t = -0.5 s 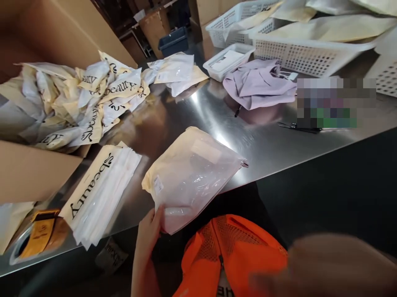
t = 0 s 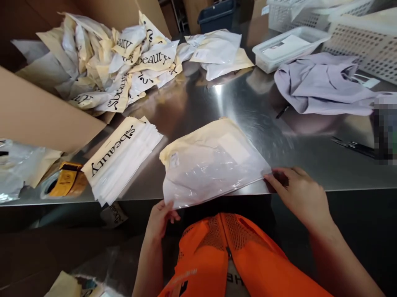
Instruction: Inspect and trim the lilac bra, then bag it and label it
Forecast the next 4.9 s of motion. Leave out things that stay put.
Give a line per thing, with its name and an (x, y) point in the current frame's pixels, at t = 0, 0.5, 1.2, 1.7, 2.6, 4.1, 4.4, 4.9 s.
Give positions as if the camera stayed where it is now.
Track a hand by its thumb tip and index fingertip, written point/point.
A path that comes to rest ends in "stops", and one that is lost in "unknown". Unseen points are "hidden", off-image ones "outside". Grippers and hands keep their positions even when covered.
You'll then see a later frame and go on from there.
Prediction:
cream and clear zip bag with lilac garment: (211, 163) (194, 159) (224, 167) (222, 165) (223, 164) (233, 165) (223, 172) (215, 161)
left hand: (172, 199)/(171, 208) (233, 206)/(238, 217) (144, 214)/(144, 225) (221, 197)/(221, 199) (221, 201)/(225, 202) (203, 164)/(198, 169) (189, 153)/(191, 151) (194, 130)/(192, 132)
right hand: (264, 174)/(269, 173) (241, 190)/(249, 192) (295, 168)/(306, 173) (264, 178)/(296, 170) (264, 177)/(291, 168) (211, 160)/(202, 159) (210, 150)/(201, 145) (217, 134)/(215, 130)

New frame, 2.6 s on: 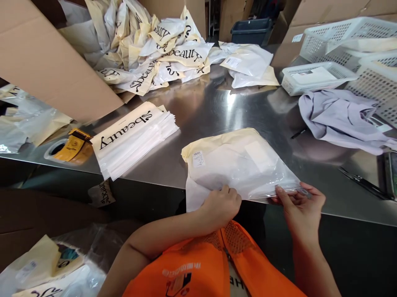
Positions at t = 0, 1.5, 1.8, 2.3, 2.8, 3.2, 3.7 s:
cream and clear zip bag with lilac garment: (236, 167) (250, 169) (242, 172) (233, 162) (233, 159) (230, 162) (231, 163)
left hand: (227, 201)/(230, 203) (231, 160)/(222, 164) (217, 147)/(219, 145) (222, 128)/(218, 130) (220, 134)/(224, 131) (226, 141)/(243, 142) (225, 144)/(230, 148)
right hand: (276, 188)/(301, 186) (225, 161)/(216, 158) (233, 150)/(224, 144) (242, 137)/(239, 134) (241, 145)/(234, 145) (238, 132)/(233, 136) unknown

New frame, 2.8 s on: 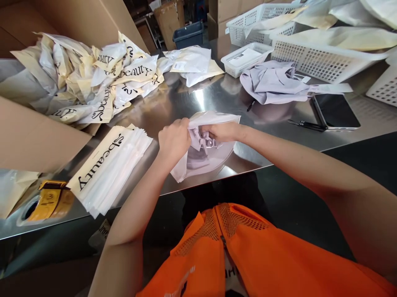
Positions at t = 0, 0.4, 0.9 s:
left hand: (182, 130)/(187, 126) (190, 134)/(205, 129) (191, 137)/(198, 138)
right hand: (208, 133)/(204, 135) (199, 123)/(198, 128) unknown

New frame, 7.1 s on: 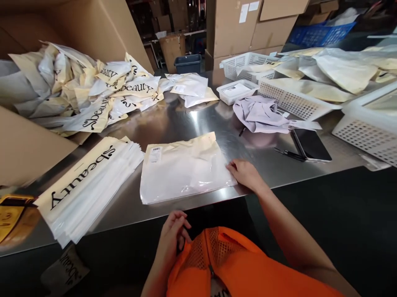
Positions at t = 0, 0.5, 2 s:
cream and clear zip bag: (185, 169) (191, 173) (218, 171)
left hand: (187, 214)/(186, 217) (229, 209)/(228, 225) (202, 174)/(192, 188)
right hand: (228, 164)/(229, 167) (226, 204)/(224, 211) (208, 201)/(205, 183)

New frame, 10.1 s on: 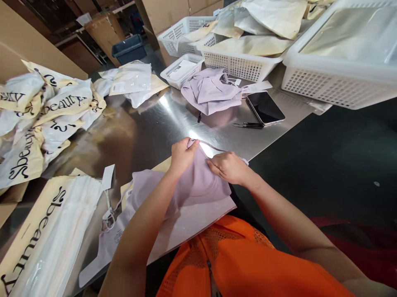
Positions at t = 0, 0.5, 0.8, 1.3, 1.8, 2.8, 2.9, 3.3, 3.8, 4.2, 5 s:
black thread snips: (250, 125) (250, 125) (250, 125) (250, 125) (250, 125) (250, 125) (250, 125) (250, 125) (250, 125) (245, 128) (214, 166)
left hand: (198, 139)/(192, 150) (206, 145)/(205, 152) (206, 144)/(205, 151) (205, 151)/(200, 156) (204, 148)/(200, 155) (198, 146)/(193, 155) (199, 147)/(193, 157) (195, 148)/(191, 158) (200, 154)/(195, 154) (201, 159)/(200, 160) (199, 156)/(200, 159)
right hand: (206, 161)/(217, 171) (215, 155)/(214, 159) (212, 154)/(216, 162) (212, 155)/(213, 154) (211, 160)/(209, 159) (214, 155)/(212, 157) (213, 156)/(211, 157) (210, 155)/(211, 152) (242, 139)/(241, 137) (244, 131)/(242, 126) (216, 169)/(208, 158)

